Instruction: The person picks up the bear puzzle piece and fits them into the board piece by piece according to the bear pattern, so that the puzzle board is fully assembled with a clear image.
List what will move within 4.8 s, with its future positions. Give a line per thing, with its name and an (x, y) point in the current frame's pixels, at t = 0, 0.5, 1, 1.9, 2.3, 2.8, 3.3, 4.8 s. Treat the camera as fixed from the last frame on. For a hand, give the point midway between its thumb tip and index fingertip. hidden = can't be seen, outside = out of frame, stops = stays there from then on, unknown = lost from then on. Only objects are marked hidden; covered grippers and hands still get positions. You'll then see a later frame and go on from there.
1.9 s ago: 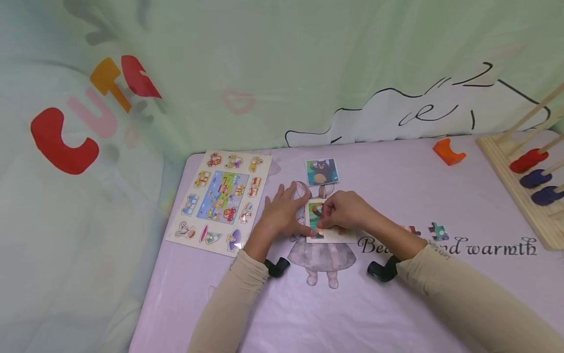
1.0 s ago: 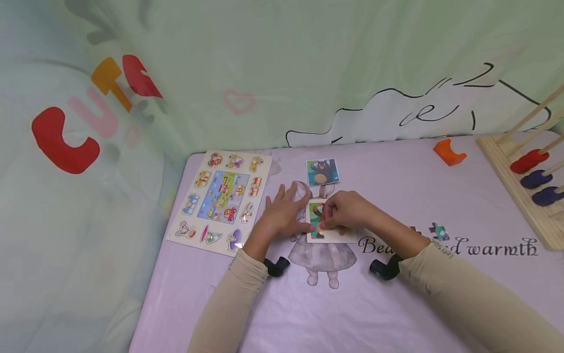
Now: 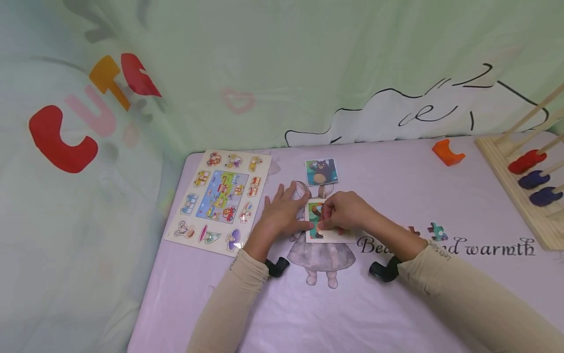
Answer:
right hand: (337, 224) (337, 224) (344, 221) (392, 216) (406, 221) (412, 228) stops

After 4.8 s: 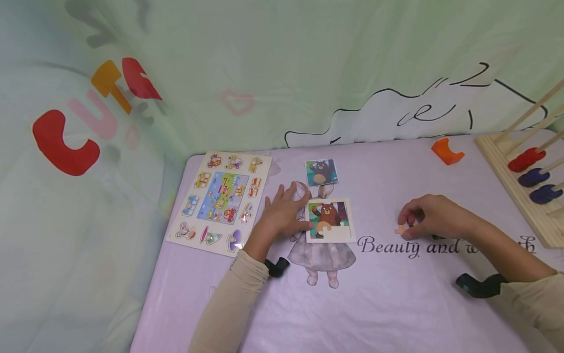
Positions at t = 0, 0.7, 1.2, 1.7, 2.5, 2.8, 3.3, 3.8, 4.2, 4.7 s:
orange bear belly puzzle piece: (405, 230) (405, 231) (404, 231) (395, 226) (369, 225) (357, 221) (341, 229) (331, 231) stops
right hand: (413, 231) (414, 230) (412, 228) (404, 223) (376, 220) (367, 219) (356, 225) (350, 228) stops

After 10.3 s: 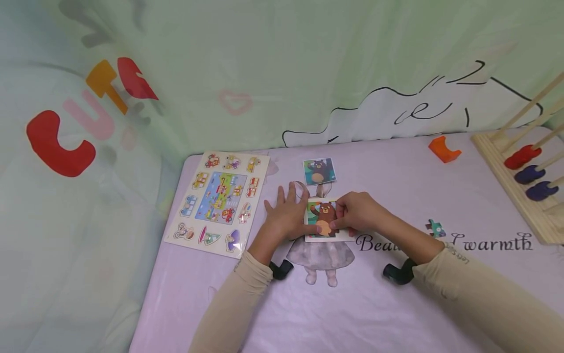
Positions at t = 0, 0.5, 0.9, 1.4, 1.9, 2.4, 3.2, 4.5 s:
right hand: (349, 224) (349, 224) (352, 223) (374, 218) (403, 217) (425, 219) (437, 226) (438, 224)

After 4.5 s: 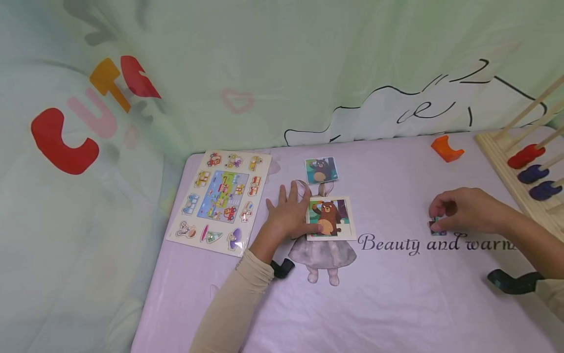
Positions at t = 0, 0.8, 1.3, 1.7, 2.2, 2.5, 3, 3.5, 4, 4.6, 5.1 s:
teal corner puzzle piece: (437, 227) (419, 228) (393, 222) (373, 225) (354, 227) (347, 227) stops
right hand: (441, 224) (425, 220) (406, 219) (386, 218) (366, 220) (361, 222) stops

